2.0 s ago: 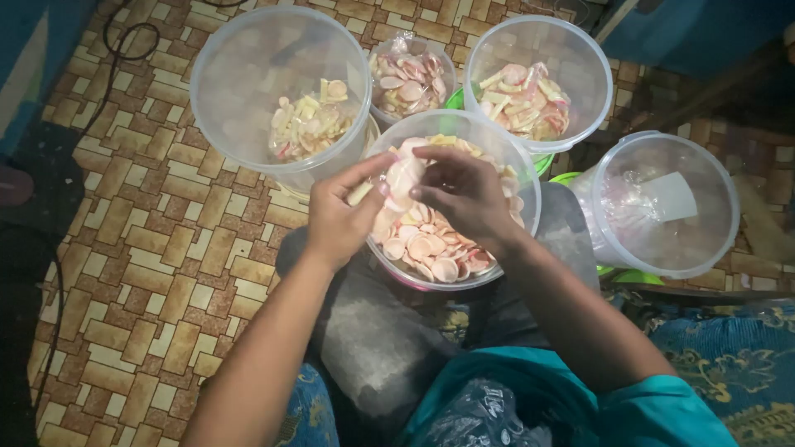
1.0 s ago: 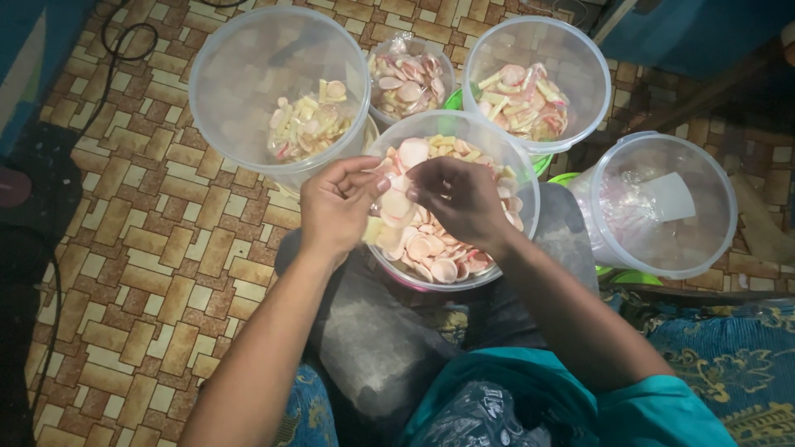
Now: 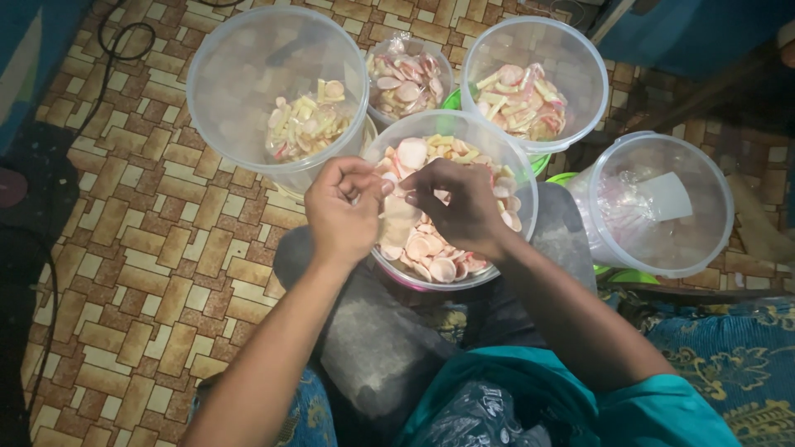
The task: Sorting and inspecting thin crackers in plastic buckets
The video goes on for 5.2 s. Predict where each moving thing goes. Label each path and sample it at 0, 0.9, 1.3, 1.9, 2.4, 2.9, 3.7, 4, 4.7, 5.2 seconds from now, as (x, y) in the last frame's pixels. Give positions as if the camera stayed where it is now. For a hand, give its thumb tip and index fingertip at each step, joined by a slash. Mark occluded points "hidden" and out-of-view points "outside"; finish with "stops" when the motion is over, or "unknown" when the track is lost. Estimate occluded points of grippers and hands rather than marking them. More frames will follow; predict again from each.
small clear plastic bag filled with crackers: (397, 214) (455, 231) (491, 290) (472, 324) (479, 335) (477, 337) (475, 330) (473, 322) (474, 330) (473, 323)
left hand: (388, 181)/(369, 165) (445, 238)/(435, 207) (494, 288)/(484, 264) (454, 296)/(454, 304) (460, 308)/(459, 320) (462, 305)/(461, 318) (464, 311)/(463, 323) (449, 309)/(450, 318) stops
right hand: (405, 193)/(401, 185) (481, 214)/(483, 203) (504, 282)/(514, 259) (480, 311)/(474, 310) (491, 328)/(476, 325) (479, 343)/(476, 324) (467, 332)/(469, 323) (482, 329)/(484, 319) (490, 335)/(480, 332) (478, 318)/(464, 318)

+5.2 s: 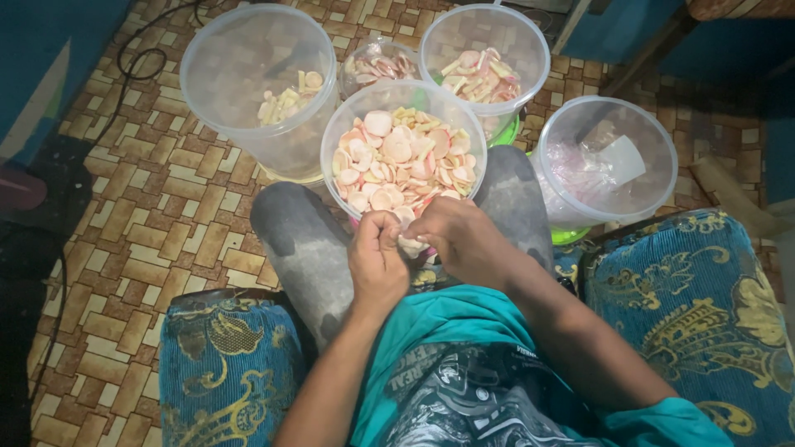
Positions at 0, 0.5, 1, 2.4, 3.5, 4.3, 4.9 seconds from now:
small clear plastic bag filled with crackers: (411, 237) (413, 236) (407, 226) (411, 216) (404, 122) (387, 117) (384, 116)
left hand: (389, 221)/(395, 233) (396, 217)/(392, 214) (394, 220)/(368, 209) (395, 216)/(396, 214) (393, 136)/(396, 145) (370, 141)/(373, 139) (377, 141)/(378, 140)
right hand: (417, 234)/(406, 237) (417, 224)/(409, 225) (423, 219)/(425, 209) (427, 207)/(430, 209) (407, 136)/(411, 136) (395, 126)/(396, 132) (395, 131)/(394, 137)

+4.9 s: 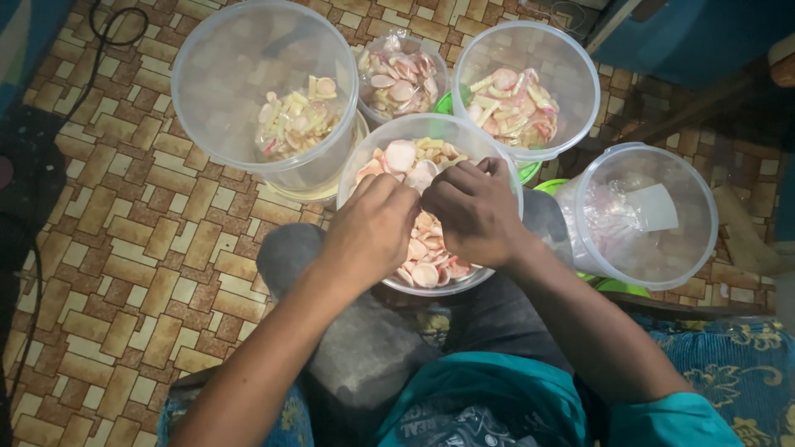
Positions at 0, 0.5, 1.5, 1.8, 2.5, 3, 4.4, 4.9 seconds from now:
small clear plastic bag filled with crackers: (421, 181) (418, 186) (421, 186) (422, 187) (422, 191) (419, 185) (420, 187) (416, 208)
left hand: (411, 212)/(411, 209) (397, 234)/(396, 239) (414, 227)/(406, 219) (412, 229)/(404, 222) (402, 232)/(394, 224) (406, 224)/(397, 220) (407, 199)/(403, 206) (421, 218)/(415, 194)
right hand: (432, 200)/(430, 207) (427, 217)/(425, 228) (441, 215)/(435, 220) (439, 220)/(436, 221) (444, 222)/(440, 223) (421, 220)/(426, 222) (422, 209)/(421, 208) (435, 182)/(425, 185)

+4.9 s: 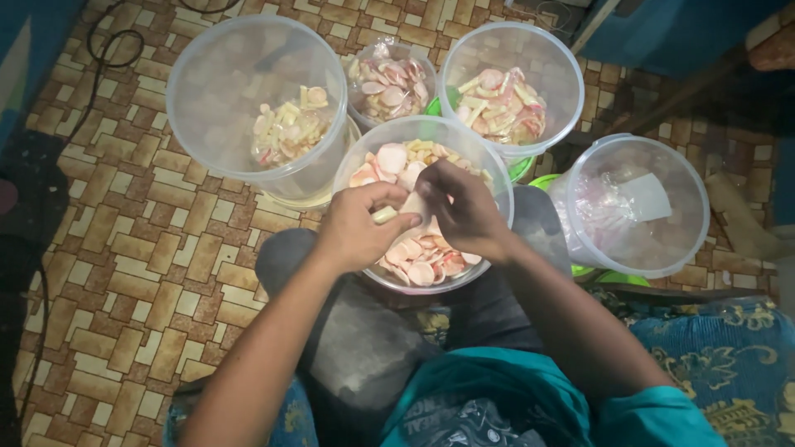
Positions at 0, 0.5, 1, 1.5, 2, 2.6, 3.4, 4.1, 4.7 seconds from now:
small clear plastic bag filled with crackers: (407, 209) (414, 197) (370, 165) (429, 95) hidden hidden hidden hidden hidden
small clear plastic bag: hidden hidden hidden hidden hidden hidden (681, 142) (662, 142) (572, 158)
left hand: (413, 219)/(407, 195) (410, 207)/(406, 188) (363, 173)/(353, 154) (425, 99)/(419, 84) (604, 174)/(613, 161) (583, 254)/(602, 256) (653, 160)/(661, 141) (651, 136)/(653, 125) (567, 150)/(554, 152)
right hand: (424, 183)/(415, 186) (446, 157)/(440, 172) (604, 116)/(611, 101) (661, 188)/(657, 186) (728, 154)/(722, 123) (692, 156)/(690, 150) (699, 151)/(720, 123) (662, 149)/(669, 146) (584, 171)/(596, 158)

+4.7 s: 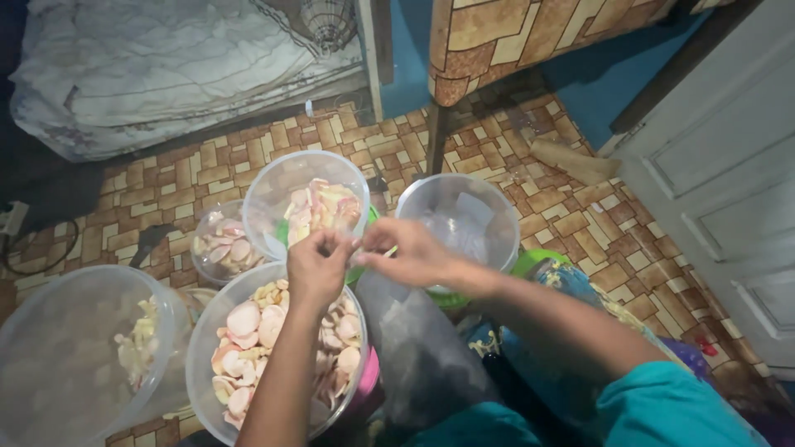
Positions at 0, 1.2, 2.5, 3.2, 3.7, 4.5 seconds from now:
small clear plastic bag: (354, 250) (219, 387) (215, 394) (206, 392) (210, 389) (212, 389)
left hand: (354, 241)/(345, 248) (225, 391)/(218, 396) (212, 414)/(196, 406) (204, 395)/(204, 387) (207, 395)/(207, 382) (204, 383)/(209, 372)
right hand: (358, 261)/(364, 245) (245, 384)/(227, 372) (229, 381)/(213, 388) (324, 393)/(321, 363) (256, 362)/(245, 346) (243, 368)/(242, 357)

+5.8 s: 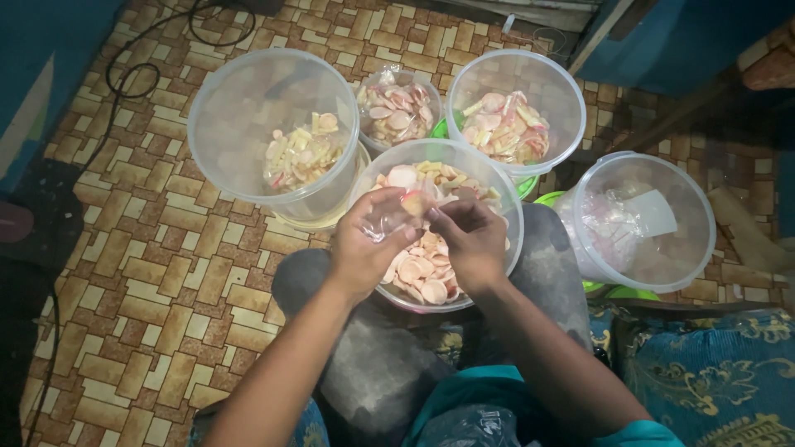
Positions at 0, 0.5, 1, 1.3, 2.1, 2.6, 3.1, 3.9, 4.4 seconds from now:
small clear plastic bag: (386, 221) (389, 213) (398, 215) (394, 222) (396, 215) (365, 190) (355, 188) (371, 198) (376, 202)
round yellowish cracker with pink edge: (415, 202) (400, 203) (398, 216) (393, 223) (376, 217) (335, 195) (329, 195) (341, 203) (345, 205)
pale stick-shaped cracker: hidden hidden hidden hidden hidden hidden hidden (431, 183) (424, 199)
left hand: (417, 233)/(400, 193) (405, 220)/(386, 194) (411, 225)/(390, 193) (421, 226)/(392, 193) (395, 216)/(378, 187) (351, 188)/(348, 173) (351, 192)/(336, 164) (364, 206)/(348, 173) (372, 210)/(356, 174)
right hand: (428, 210)/(437, 209) (415, 227)/(421, 215) (412, 223)/(418, 218) (416, 218)/(419, 223) (427, 210)/(433, 220) (452, 210)/(448, 205) (471, 205)/(454, 206) (448, 197)/(444, 186) (446, 201)/(440, 195)

